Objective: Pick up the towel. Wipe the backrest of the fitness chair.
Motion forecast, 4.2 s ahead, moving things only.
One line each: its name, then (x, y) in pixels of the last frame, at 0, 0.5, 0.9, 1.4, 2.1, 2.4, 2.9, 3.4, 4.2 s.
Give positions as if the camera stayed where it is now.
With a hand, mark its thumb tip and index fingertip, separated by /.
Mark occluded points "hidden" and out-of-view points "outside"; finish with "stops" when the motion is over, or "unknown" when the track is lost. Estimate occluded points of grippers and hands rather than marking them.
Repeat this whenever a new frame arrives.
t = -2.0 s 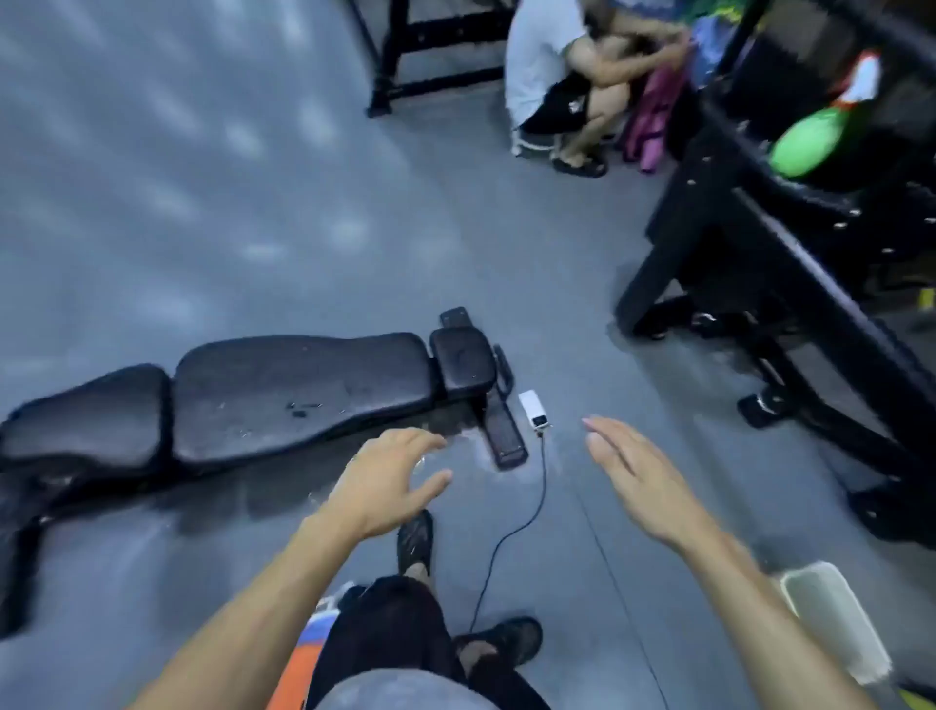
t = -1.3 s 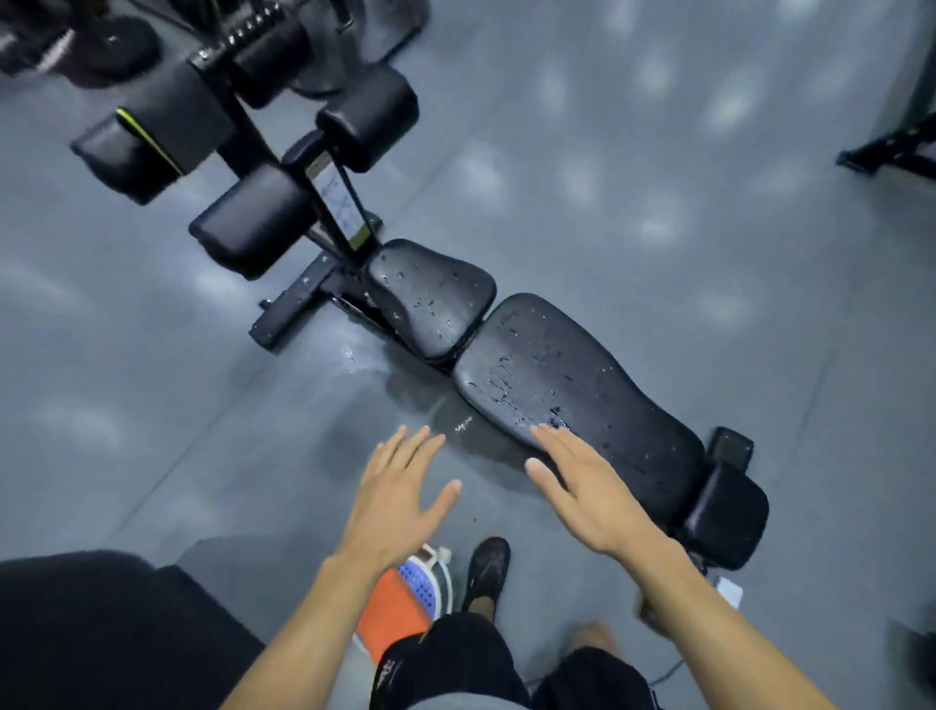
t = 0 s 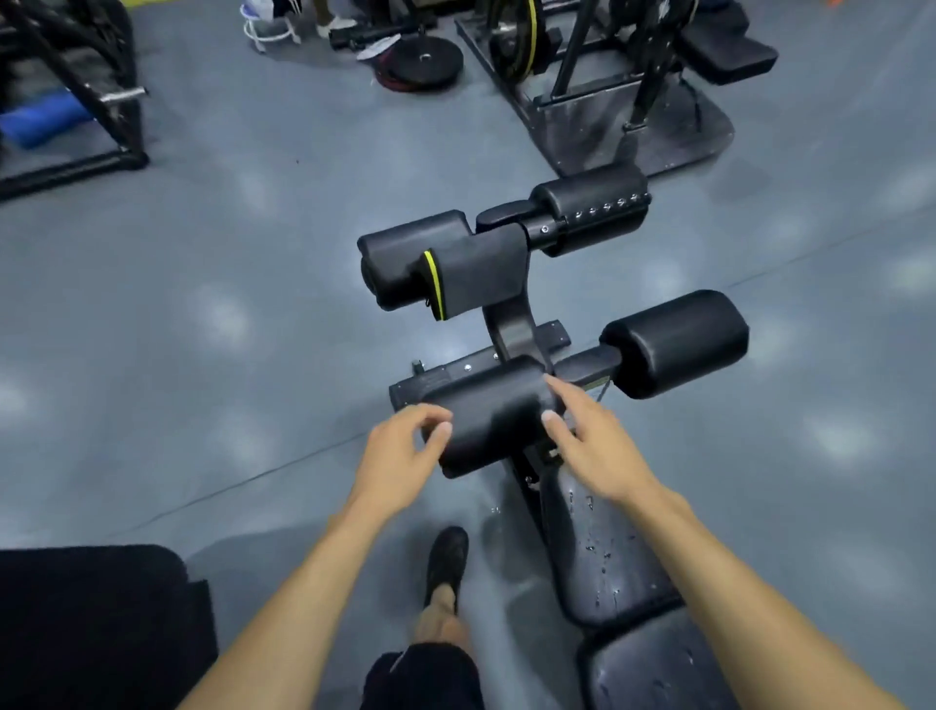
dark gray towel with yellow stripe: (477, 271) (474, 261) (476, 291) (590, 449) (578, 579) (561, 560) (553, 594) (521, 667) (559, 630)
left hand: (444, 432)/(451, 426) (450, 276)/(442, 275) (449, 297)/(452, 286) (555, 424)/(561, 436) (549, 567)/(556, 556) (535, 537)/(541, 541) (528, 592)/(531, 576) (504, 651)/(507, 641) (553, 604)/(562, 589)
right hand: (549, 415)/(547, 379) (506, 249)/(519, 256) (498, 268)/(494, 274) (665, 420)/(630, 438) (627, 601)/(618, 631) (588, 587)/(595, 576) (583, 627)/(584, 617) outside (568, 667)/(560, 648)

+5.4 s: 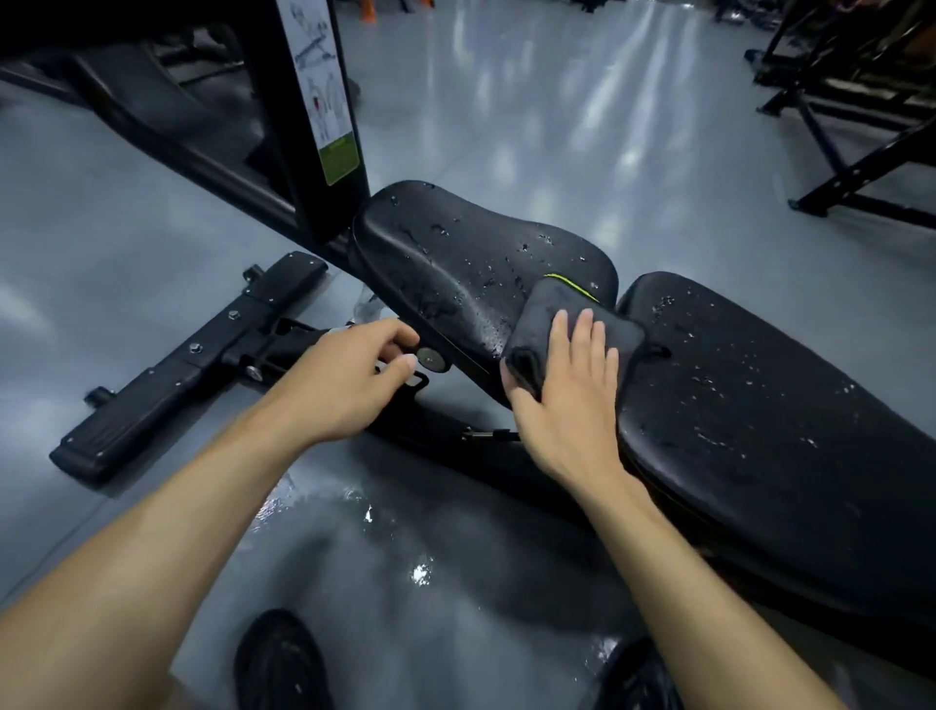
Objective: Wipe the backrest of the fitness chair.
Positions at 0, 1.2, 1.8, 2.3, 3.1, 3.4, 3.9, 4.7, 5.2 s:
dark gray towel with yellow stripe: (573, 337) (568, 365) (447, 267) (497, 345) (395, 220) (385, 239) (394, 227) (462, 196) (516, 231)
left hand: (413, 354)/(419, 339) (385, 278)/(394, 303) (348, 280)/(354, 295) (335, 326)/(368, 274) (289, 266)/(325, 235) (290, 261)/(331, 225) (308, 248)/(348, 222) (323, 244)/(353, 219) (375, 270)/(409, 253)
right hand: (511, 372)/(569, 312) (493, 419)/(545, 330) (388, 319)/(434, 227) (457, 417)/(472, 314) (372, 257)/(372, 190) (369, 293)/(339, 221) (380, 275)/(353, 206) (434, 199)/(441, 175) (485, 243)/(498, 190)

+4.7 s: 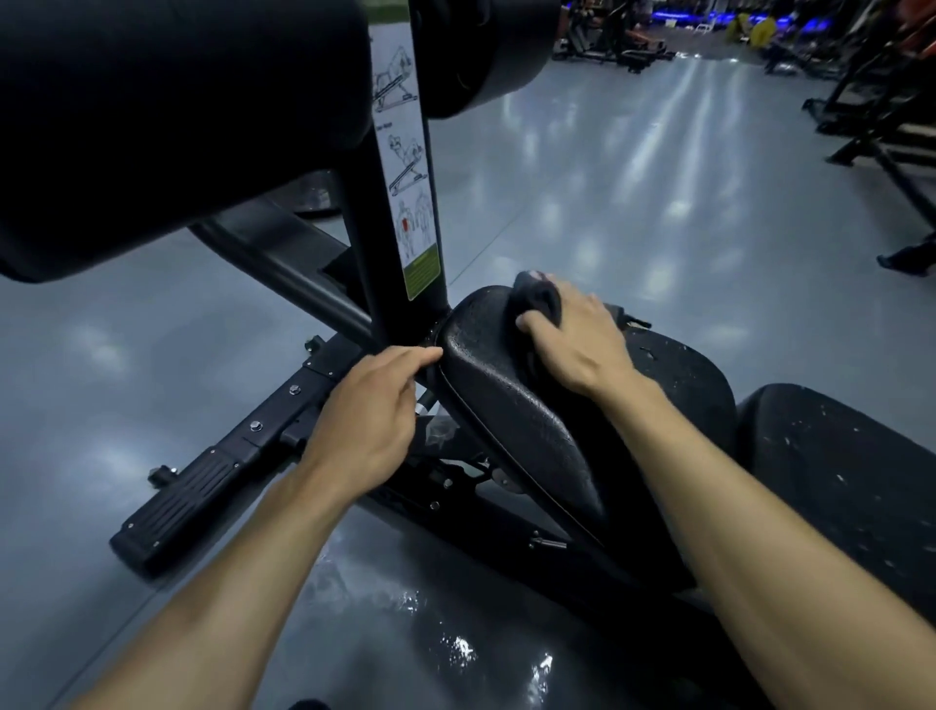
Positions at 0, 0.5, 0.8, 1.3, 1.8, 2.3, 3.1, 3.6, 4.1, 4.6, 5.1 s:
dark gray towel with yellow stripe: (556, 310) (621, 353) (642, 433) (698, 428) (700, 461) (564, 306) (496, 290) (449, 298) (431, 324) (482, 291) (433, 334)
left hand: (407, 376)/(440, 345) (464, 408)/(502, 386) (502, 423)/(542, 402) (516, 411)/(551, 391) (498, 414)/(531, 397) (416, 392)/(454, 369) (349, 399)/(389, 380) (341, 397)/(384, 389) (324, 386)/(364, 389) (323, 388)/(362, 392) (327, 373)/(361, 384)
right hand: (525, 316)/(530, 284) (585, 368)/(599, 305) (645, 482)/(616, 394) (681, 456)/(669, 376) (675, 516)/(662, 417) (542, 287)/(555, 311) (464, 277)/(483, 283) (406, 337)/(432, 330) (387, 380)/(427, 378) (447, 273)/(473, 285) (394, 392)/(430, 396)

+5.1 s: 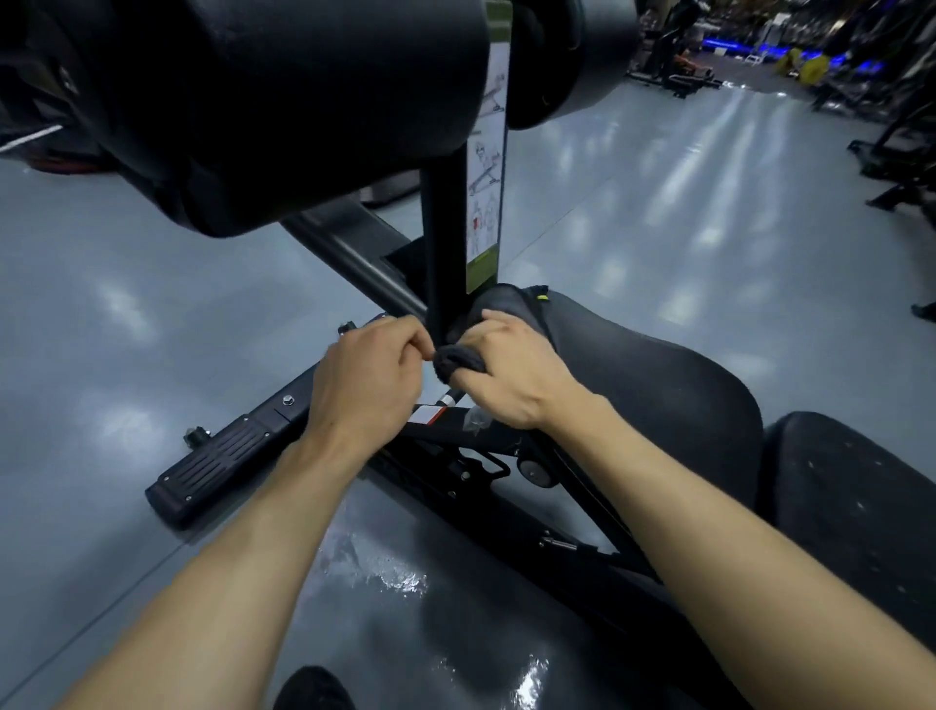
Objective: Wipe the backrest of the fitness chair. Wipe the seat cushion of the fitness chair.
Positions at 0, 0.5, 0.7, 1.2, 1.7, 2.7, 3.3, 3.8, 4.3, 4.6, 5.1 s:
dark gray towel with yellow stripe: (494, 325) (728, 500) outside outside (901, 616) (848, 492) (878, 489) outside outside outside outside
left hand: (398, 349)/(428, 362) (520, 410)/(553, 427) (606, 447)/(645, 464) (787, 528)/(822, 542) (783, 463)/(814, 472) (747, 423)/(761, 429) (768, 426)/(775, 430) (832, 494)/(843, 499) (882, 622)/(839, 571) (906, 628)/(860, 567) (891, 617)/(864, 560)
right hand: (454, 374)/(483, 382) (755, 465)/(729, 496) outside outside/(904, 660) (815, 647)/(827, 539) (823, 540)/(800, 456) (866, 490)/(825, 439) outside/(921, 564) outside outside outside

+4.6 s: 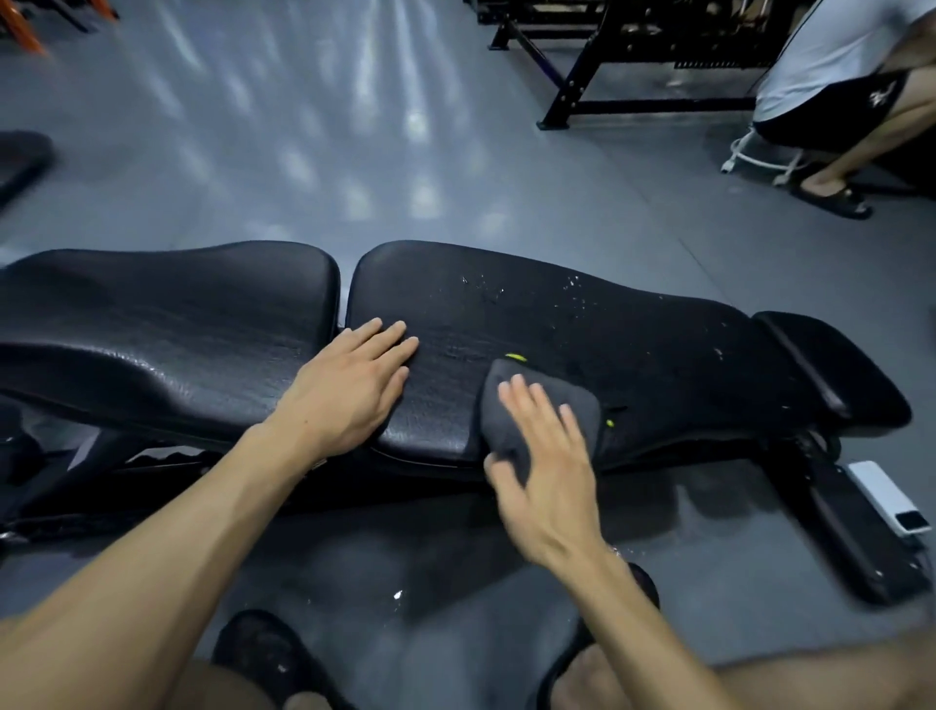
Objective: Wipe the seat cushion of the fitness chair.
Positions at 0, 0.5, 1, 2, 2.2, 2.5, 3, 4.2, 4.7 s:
dark gray towel with yellow stripe: (538, 414) (493, 380) (470, 346) (514, 279) (554, 268) (515, 317) (578, 388) (718, 422) (645, 335)
left hand: (405, 368)/(408, 341) (402, 366)/(410, 335) (401, 353)/(409, 327) (404, 354)/(412, 329) (404, 356)/(412, 330) (406, 353)/(414, 329) (485, 373)/(484, 353) (553, 407)/(552, 377) (545, 398)/(545, 383)
right hand: (494, 462)/(503, 386) (462, 428)/(456, 357) (459, 376)/(435, 318) (507, 279)/(497, 256) (527, 265)/(541, 255) (521, 339)/(500, 297) (588, 436)/(557, 371) (715, 405)/(695, 409) (630, 324)/(627, 311)

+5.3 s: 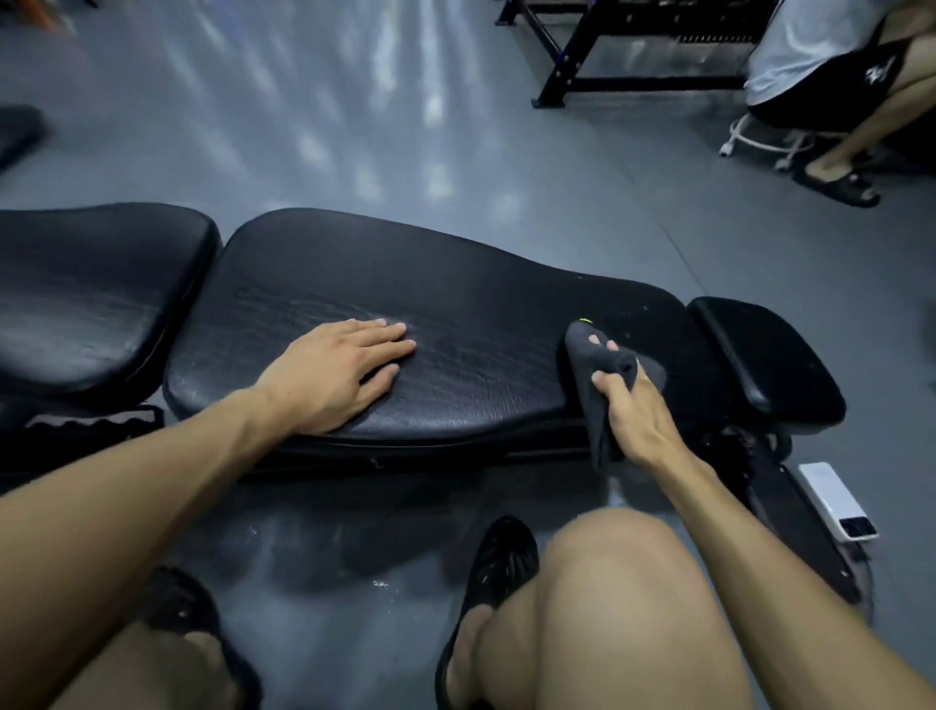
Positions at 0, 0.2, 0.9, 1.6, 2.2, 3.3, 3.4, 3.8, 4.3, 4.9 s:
dark gray towel with yellow stripe: (608, 378) (620, 397) (574, 284) (595, 313) (651, 375) (628, 291) (612, 311) (548, 277) (574, 307) (675, 384)
left hand: (392, 369)/(402, 349) (399, 364)/(415, 341) (400, 356)/(419, 334) (401, 357)/(418, 339) (519, 361)/(522, 345) (525, 357)/(533, 336) stops
right hand: (597, 372)/(592, 341) (604, 396)/(603, 354) (561, 264)/(560, 269) (569, 334)/(567, 292) (629, 419)/(615, 361) (603, 313)/(596, 276) (606, 349)/(581, 302) (541, 307)/(521, 274) (560, 335)/(540, 291) (679, 385)/(644, 379)

